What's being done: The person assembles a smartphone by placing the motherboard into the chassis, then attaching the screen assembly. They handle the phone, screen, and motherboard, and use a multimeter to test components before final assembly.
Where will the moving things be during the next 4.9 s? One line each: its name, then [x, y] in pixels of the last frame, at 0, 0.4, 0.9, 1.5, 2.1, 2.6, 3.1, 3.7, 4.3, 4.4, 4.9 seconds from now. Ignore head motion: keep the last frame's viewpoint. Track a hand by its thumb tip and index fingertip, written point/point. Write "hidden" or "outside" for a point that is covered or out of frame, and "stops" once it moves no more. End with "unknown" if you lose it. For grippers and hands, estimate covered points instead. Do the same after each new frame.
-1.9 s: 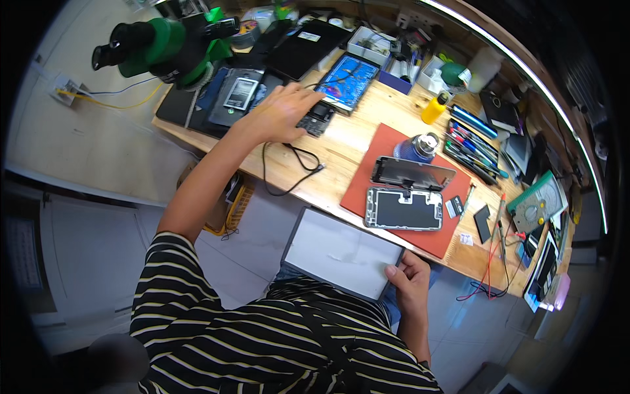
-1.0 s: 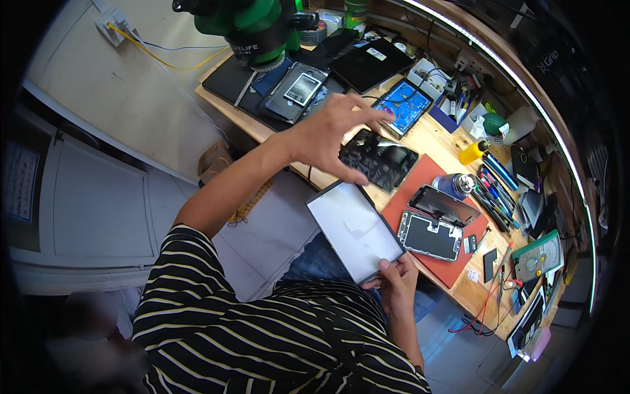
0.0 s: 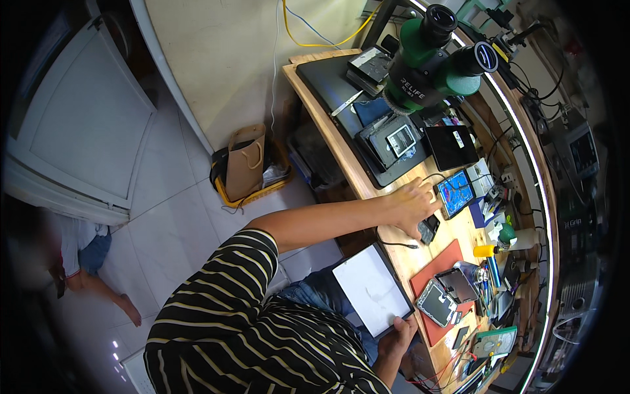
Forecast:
shallow black box tray with white interior: [372, 290] [374, 285] [387, 299] [443, 363] [433, 376] [426, 343] [411, 277] [412, 249] [423, 226] stops
black programmer circuit board: [426, 227] [418, 213] [418, 213] [418, 213] [418, 213] [418, 213] [436, 186] [402, 219] [402, 280] [390, 281] [408, 286]
metal tweezers: [346, 102] [339, 95] [330, 87] [483, 256] [487, 285] hidden hidden hidden hidden hidden hidden
black USB cable: [394, 243] [394, 243] [394, 243] [394, 243] [394, 243] [394, 243] [394, 243] [394, 243] [394, 243] [394, 243] [387, 186]
left hand: [414, 234]/[432, 204] [363, 113]/[358, 108] [316, 95]/[310, 90] [465, 249]/[465, 243] [485, 275]/[486, 272] [436, 225]/[451, 202] [429, 205]/[438, 156] [406, 242]/[395, 192] [384, 229]/[393, 223] [364, 232]/[380, 224] [352, 165]/[353, 161]
right hand: [395, 322]/[397, 304] [392, 320]/[394, 302] [387, 337]/[393, 322] outside/[436, 380] outside/[417, 391] [420, 380]/[421, 358] [391, 309]/[397, 298] [400, 280]/[374, 277] [397, 289]/[389, 283] [386, 289]/[379, 284] [401, 296]/[396, 290]

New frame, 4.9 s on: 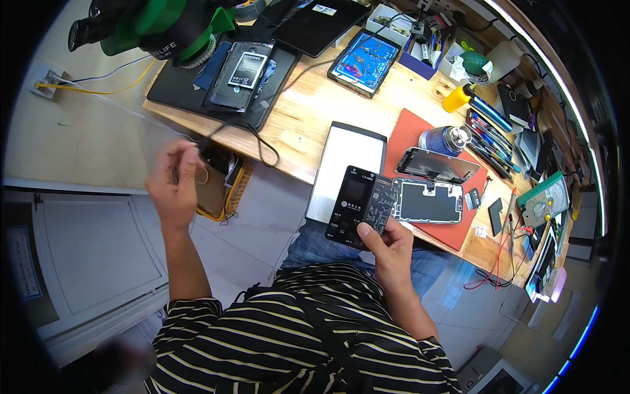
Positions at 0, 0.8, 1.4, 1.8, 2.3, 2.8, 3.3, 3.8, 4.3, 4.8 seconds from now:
black programmer circuit board: [361, 208] [334, 174] [331, 130] stops
black USB cable: [241, 133] [261, 122] [261, 122] [261, 122] [261, 122] [261, 122] [261, 122] [261, 122] [261, 122] hidden
left hand: [191, 150]/[191, 145] [316, 165]/[319, 154] [318, 124]/[306, 105] [316, 148]/[308, 119] [326, 138]/[325, 117] [397, 159]/[399, 143] [394, 159]/[393, 137] [384, 179]/[385, 138] [435, 268]/[456, 257] [447, 259]/[467, 252]
right hand: [359, 224]/[355, 218] [335, 191]/[333, 181] [372, 244]/[367, 233] [388, 253]/[385, 240] [456, 238]/[467, 229] [440, 230]/[452, 218] [431, 229]/[440, 218] [480, 233]/[492, 224] [478, 232]/[492, 224] [526, 254]/[533, 252]

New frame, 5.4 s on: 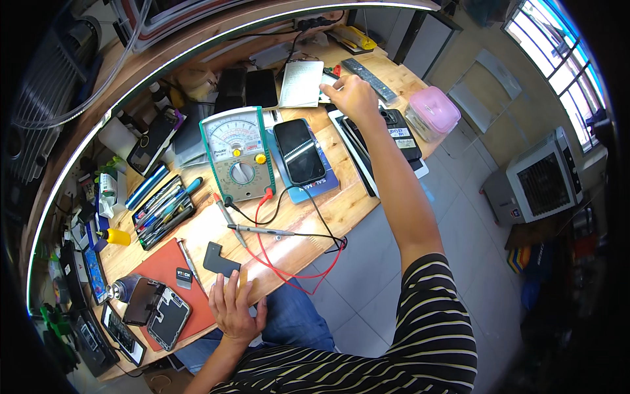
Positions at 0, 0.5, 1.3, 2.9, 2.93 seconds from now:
small white notebook: [301, 84] [305, 84] [384, 75] [438, 273] [421, 289]
left hand: [261, 298]/[246, 281] [276, 296]/[243, 272] [276, 297]/[244, 271] [302, 343]/[298, 317] [312, 347]/[306, 314]
right hand: [320, 90]/[336, 90] [313, 89]/[330, 83] [394, 71]/[400, 74] [447, 272]/[446, 266] [428, 280]/[426, 274]

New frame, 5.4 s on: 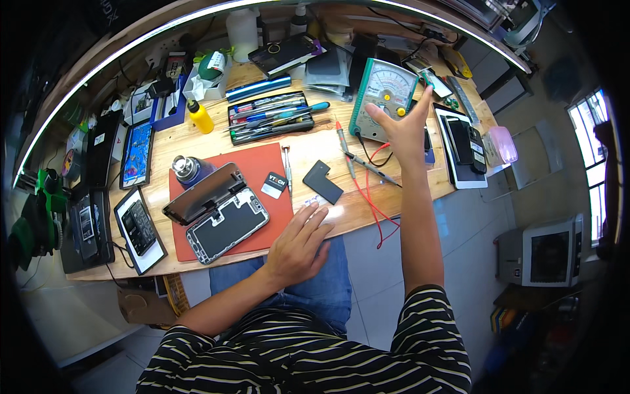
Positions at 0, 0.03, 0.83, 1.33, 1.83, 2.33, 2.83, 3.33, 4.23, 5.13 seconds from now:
test probe with black lead: [372, 168] [372, 168] [379, 175] [346, 161] [363, 162] stops
test probe with red lead: [344, 146] [344, 146] [344, 146] [354, 149] [363, 153] [357, 154] stops
left hand: [326, 243]/[330, 223] [326, 243]/[330, 223] [359, 198]/[358, 169] [343, 212]/[349, 181] [330, 211]/[336, 166] [212, 270]/[210, 261] [195, 263]/[178, 250] [199, 265]/[184, 252] [205, 254]/[193, 246] [207, 250]/[199, 239]
right hand: [375, 112]/[431, 97] [365, 106]/[429, 88] [387, 177]/[396, 167] [356, 169]/[364, 162] [363, 178]/[372, 161] [295, 190]/[305, 165] [280, 193]/[287, 177] [273, 92]/[281, 76] [141, 259]/[121, 234] [316, 197]/[315, 194]

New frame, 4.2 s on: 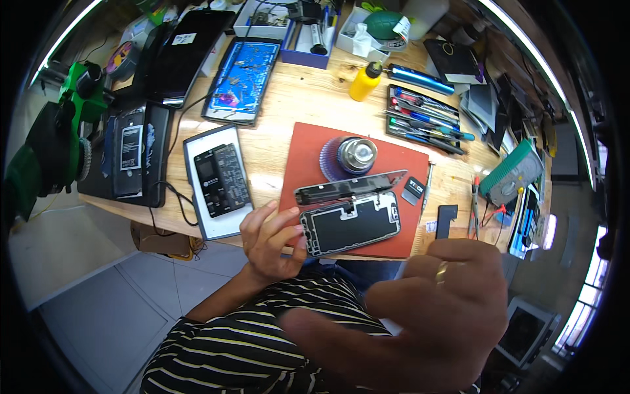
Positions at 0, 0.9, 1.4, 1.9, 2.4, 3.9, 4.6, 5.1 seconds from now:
left hand: [303, 236]/[297, 226] [310, 233]/[309, 222] [310, 233]/[310, 224] [299, 233]/[293, 216] [300, 200]/[288, 164] [304, 204]/[300, 187] [323, 247]/[327, 219] [318, 252]/[341, 205]
right hand: [329, 304]/[334, 291] [426, 214]/[424, 209] [428, 212]/[424, 208] [424, 210]/[422, 206] [424, 209]/[423, 204] [417, 211]/[417, 206] stops

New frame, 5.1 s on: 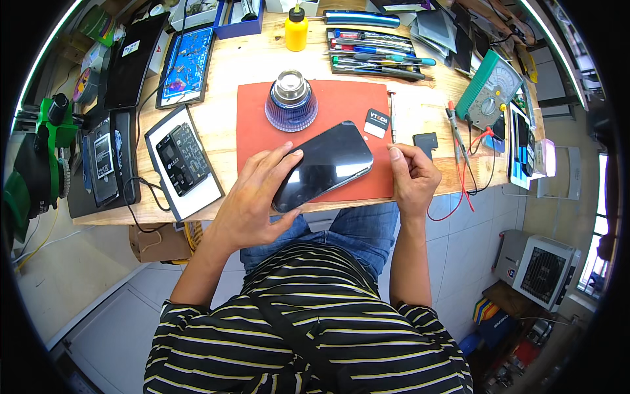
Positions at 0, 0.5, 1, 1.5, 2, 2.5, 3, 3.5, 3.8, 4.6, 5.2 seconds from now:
smartphone with hinged-open screen: [323, 166] [318, 165] [318, 165] [318, 165] [320, 153] [299, 140] [283, 133] [266, 150] stops
green analog multimeter: [489, 91] [489, 91] [489, 91] [489, 91] [489, 91] [489, 91] [484, 88] [507, 115] [506, 128] [491, 137] [510, 145]
blue glass bottle with metal pump top: [290, 101] [290, 101] [256, 39] [253, 38] [263, 37] stops
loose black phone screen panel: hidden hidden hidden hidden hidden hidden hidden [487, 78] [487, 78] [492, 55] [447, 26]
left hand: [293, 211]/[299, 153] [302, 136]/[260, 83] [276, 60]/[245, 31] [265, 53]/[226, 22] [321, 183]/[317, 114] [301, 170]/[305, 105] [291, 163]/[282, 96] [376, 196]/[392, 150] [426, 174]/[429, 144] [461, 61]/[453, 63] [428, 27]/[407, 12]
right hand: [392, 150]/[389, 144] [391, 149]/[390, 145] [388, 150]/[387, 146] [383, 152]/[382, 148] [376, 151]/[375, 148] [412, 141]/[421, 131] [451, 90]/[512, 99] [482, 119]/[523, 127] [489, 137]/[522, 133] [468, 155]/[511, 134] [487, 156]/[524, 148]

